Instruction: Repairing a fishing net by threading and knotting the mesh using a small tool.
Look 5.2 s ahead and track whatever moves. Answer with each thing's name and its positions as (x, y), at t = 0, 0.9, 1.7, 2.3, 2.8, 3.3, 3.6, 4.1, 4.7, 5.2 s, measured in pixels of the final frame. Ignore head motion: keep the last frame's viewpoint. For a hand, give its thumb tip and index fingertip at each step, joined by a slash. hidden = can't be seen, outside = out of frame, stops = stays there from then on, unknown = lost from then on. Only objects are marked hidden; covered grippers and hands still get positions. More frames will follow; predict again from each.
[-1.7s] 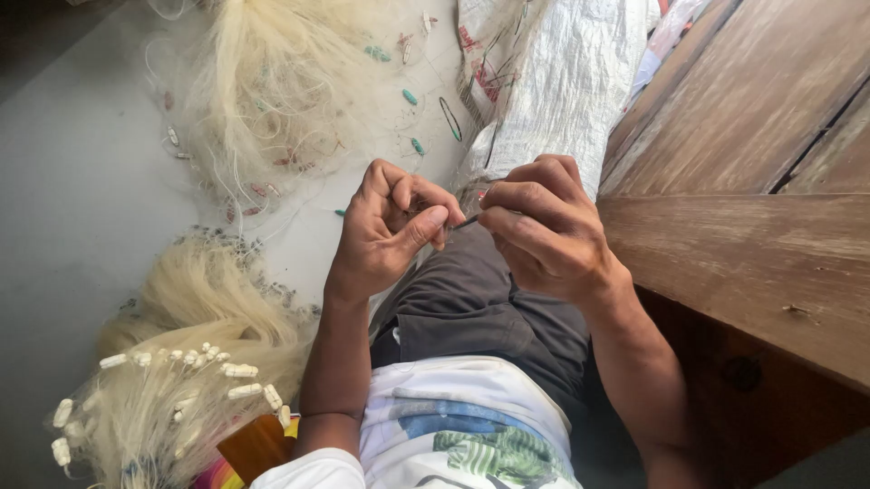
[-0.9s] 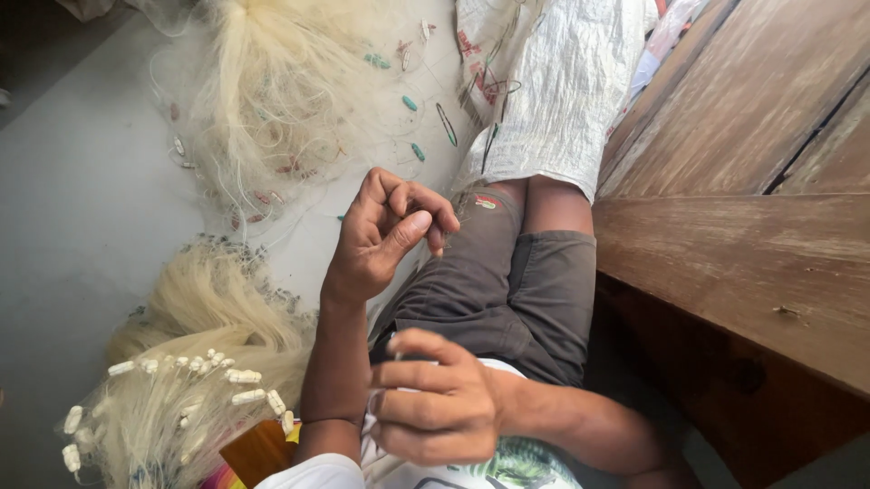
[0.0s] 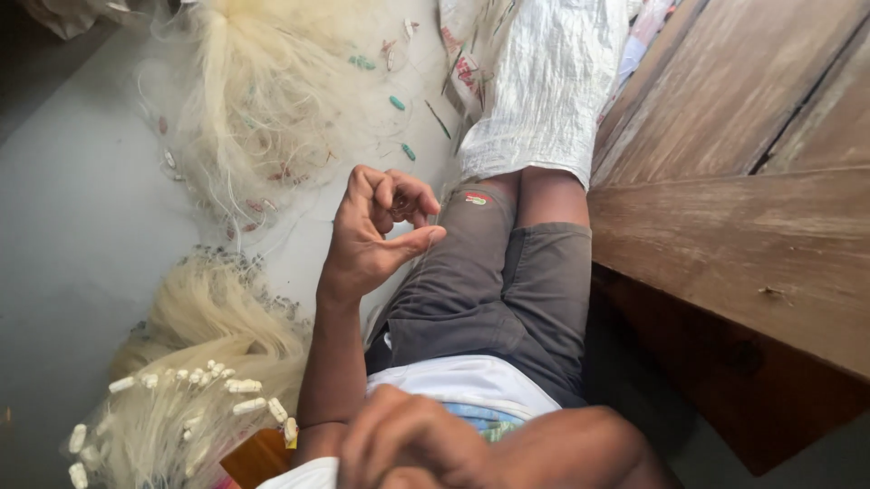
small black netting needle: hidden hidden (549, 368) (454, 226) hidden hidden hidden (491, 300) (470, 202) (482, 209)
pale nylon fishing net with dark loops: (478, 68) (459, 84) (460, 82) (462, 98) (450, 99) (454, 98) (456, 96) (466, 82) (466, 74) (463, 72)
left hand: (440, 232)/(384, 210) (417, 211)/(369, 200) (397, 204)/(351, 199) (410, 218)/(370, 220) (414, 215)/(378, 220) (416, 218)/(373, 223) (417, 219)/(366, 220) (413, 202)/(376, 209) (414, 203)/(377, 211) (396, 196)/(361, 204)
right hand: (398, 486)/(370, 475) (491, 329)/(480, 327) (566, 365)/(557, 360) (464, 214)/(457, 221) (442, 276)/(435, 281) (509, 374)/(514, 359) (593, 283)/(585, 269) (464, 308)/(459, 316) (440, 202)/(440, 211) (452, 207)/(452, 221)

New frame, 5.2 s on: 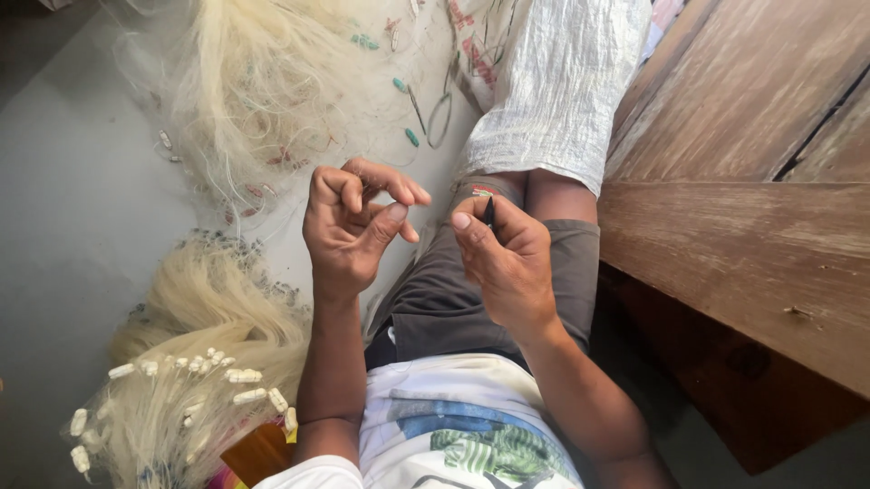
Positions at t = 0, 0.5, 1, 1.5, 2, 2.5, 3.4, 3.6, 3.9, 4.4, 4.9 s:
small black netting needle: (489, 213) (471, 185) (483, 194) (494, 199) (496, 205) (501, 217) (510, 235) (505, 234) (517, 252) (536, 312) (559, 318)
pale nylon fishing net with dark loops: (473, 68) (472, 62) (480, 62) (482, 63) (481, 63) (490, 59) outside outside outside outside outside
left hand: (399, 201)/(362, 208) (384, 190)/(349, 194) (397, 181)/(362, 185) (393, 184)/(366, 185) (398, 191)/(370, 195) (411, 195)/(385, 206) (417, 208)/(391, 220) (416, 205)/(392, 220) (424, 202)/(397, 213) (421, 210)/(379, 218) (441, 215)/(404, 224)
right hand: (458, 210)/(457, 224) (444, 188)/(440, 199) (459, 187)/(455, 204) (477, 194)/(467, 210) (468, 206)/(461, 211) (470, 215)/(465, 199) (486, 246)/(482, 241) (480, 237)/(474, 215) (491, 250)/(500, 216) (497, 307)/(499, 312) (524, 322)/(513, 315)

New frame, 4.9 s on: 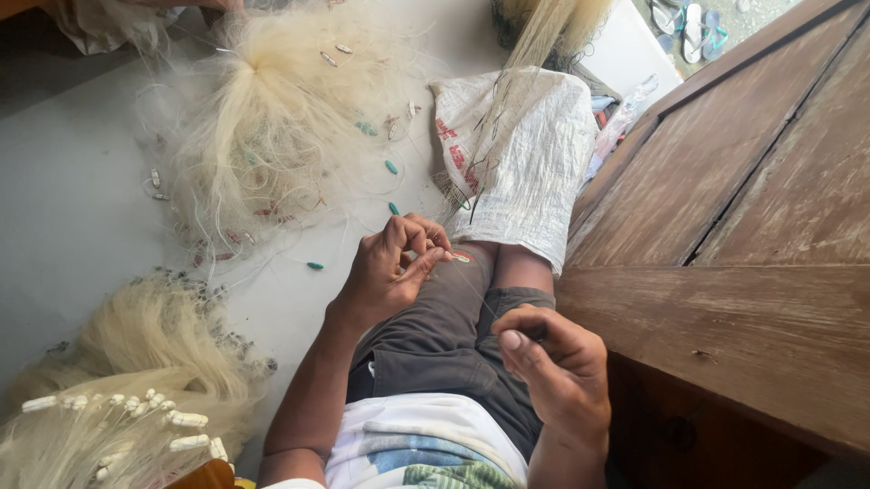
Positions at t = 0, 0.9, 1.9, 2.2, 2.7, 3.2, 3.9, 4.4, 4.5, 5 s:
small black netting needle: (536, 333) (592, 343) (542, 349) hidden hidden hidden (549, 290) (596, 253) (596, 253) (543, 252)
pale nylon fishing net with dark loops: (514, 88) (506, 85) (503, 74) (540, 48) outside outside outside outside outside outside
left hand: (444, 251)/(416, 252) (429, 247)/(400, 255) (431, 241)/(390, 235) (440, 235)/(403, 231) (403, 177)/(376, 168) (424, 146)/(396, 132) (441, 190)/(416, 174) (438, 186)/(414, 170) (432, 184)/(401, 167) (415, 209)/(383, 194)
right hand: (508, 334)/(499, 331) (567, 352)/(550, 355) (546, 351)/(541, 332) (493, 345)/(494, 334) (497, 311)/(499, 298) (521, 299)/(510, 285) (545, 315)/(546, 296) (566, 387)/(565, 374) (566, 386)/(564, 375) (546, 264)/(550, 263)

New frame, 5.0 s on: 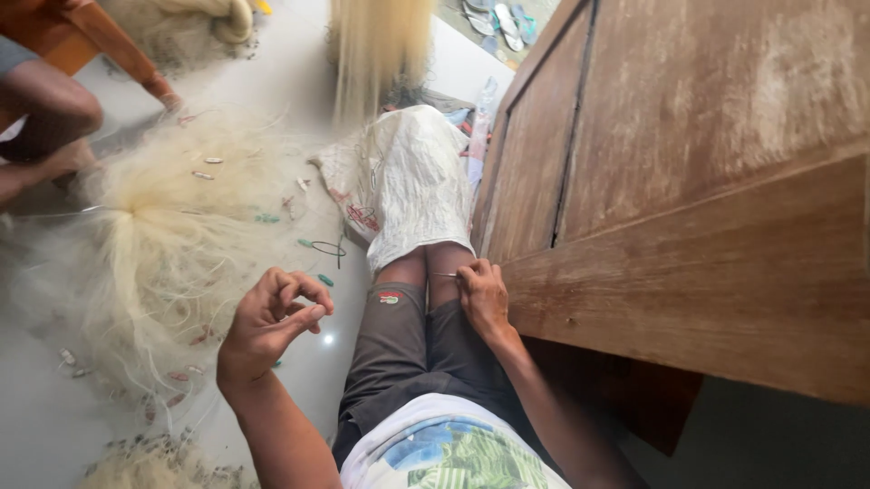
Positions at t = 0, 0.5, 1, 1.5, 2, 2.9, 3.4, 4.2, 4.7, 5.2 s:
small black netting needle: (451, 274) (424, 321) stops
small black-handled scissors: hidden hidden hidden hidden hidden (364, 341) (362, 317) (354, 310) (355, 311) (353, 303)
pale nylon fishing net with dark loops: (374, 68) (374, 91) (368, 98) (345, 132) (343, 136) (357, 141) (356, 145) stops
left hand: (319, 308)/(287, 309) (338, 287)/(316, 284) (335, 276)/(312, 274) (324, 276)/(301, 281) (333, 282)/(300, 274) (345, 279)/(312, 271) (354, 277)/(319, 267) stops
right hand: (459, 282)/(461, 280) (463, 350)/(458, 334) (650, 385)/(653, 376) (615, 362)/(623, 355) (627, 367)/(636, 366) (358, 348)/(364, 319) (356, 326)/(366, 300) (347, 314)/(363, 288) (348, 314)/(363, 288) (346, 307)/(361, 282)

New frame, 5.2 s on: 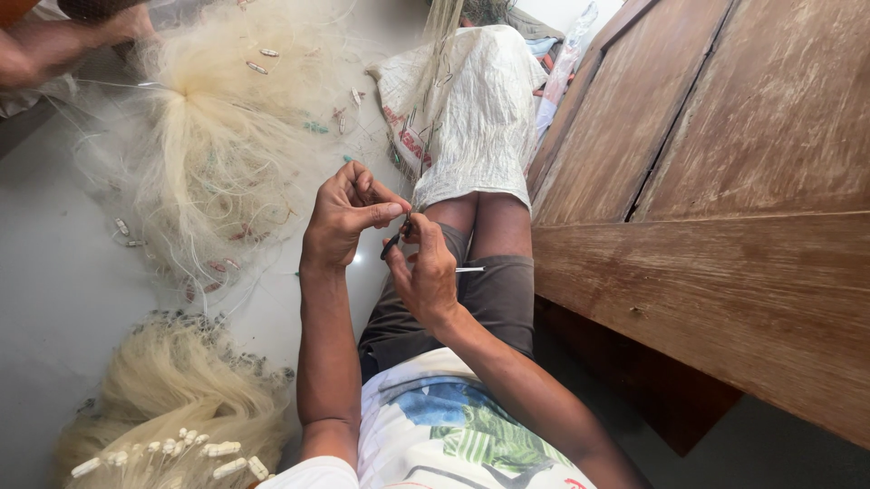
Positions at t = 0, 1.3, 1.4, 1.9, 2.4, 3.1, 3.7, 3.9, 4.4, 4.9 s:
small black netting needle: (465, 269) (465, 269) (465, 269) (465, 269) (465, 269) (463, 257) (421, 200) (432, 218) (425, 233) (439, 234)
small black-handled scissors: (397, 238) (440, 298) (486, 331) hidden hidden hidden hidden hidden hidden hidden
pale nylon fishing net with dark loops: (435, 61) (437, 36) (432, 19) outside outside outside outside outside (397, 13) (403, 40)
left hand: (404, 208)/(364, 189) (376, 201)/(341, 187) (359, 198)/(330, 188) (335, 154)/(352, 149) (338, 161)/(350, 157) (339, 171)/(336, 186) (338, 189)/(338, 193) (346, 201)/(347, 202) (359, 219)/(371, 200) (379, 219)/(365, 216)
right hand: (389, 241)/(409, 217) (438, 299)/(441, 276) (484, 343)/(485, 324) (677, 367)/(713, 361) (582, 356)/(583, 345) (466, 264)/(454, 259) (399, 197)/(397, 201) (407, 215)/(407, 217) (395, 233)/(393, 232) (412, 231)/(410, 229)

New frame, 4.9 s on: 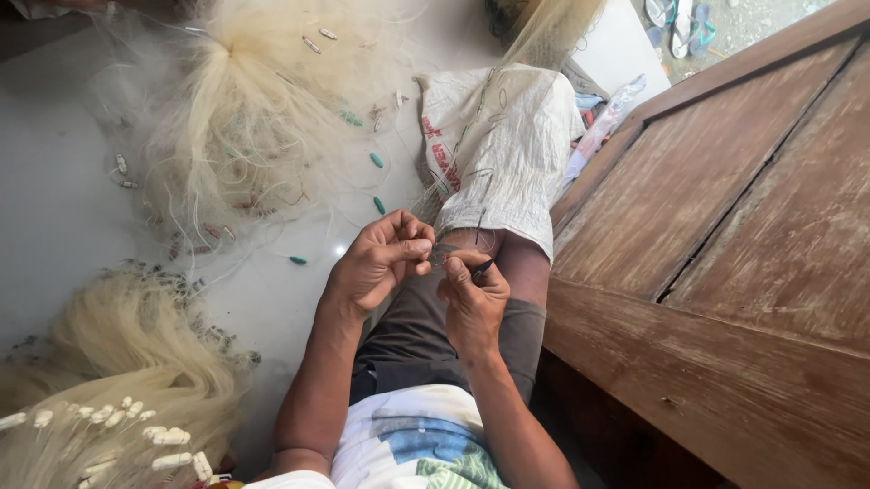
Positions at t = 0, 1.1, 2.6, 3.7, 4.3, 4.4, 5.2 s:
small black netting needle: (480, 270) (477, 248) (451, 239) (564, 274) (581, 338) (585, 344) (593, 382)
pale nylon fishing net with dark loops: (506, 75) (504, 83) (506, 95) (490, 105) (476, 126) (480, 126) (489, 130)
left hand: (429, 242)/(415, 235) (436, 240)/(412, 245) (435, 236)/(399, 229) (427, 232)/(391, 223) (428, 242)/(396, 228) stops
right hand: (453, 260)/(451, 258) (457, 243)/(451, 236) (448, 246)/(454, 223) (567, 274)/(547, 265) (582, 342)/(563, 329) (585, 351)/(567, 335) (594, 388)/(576, 373)

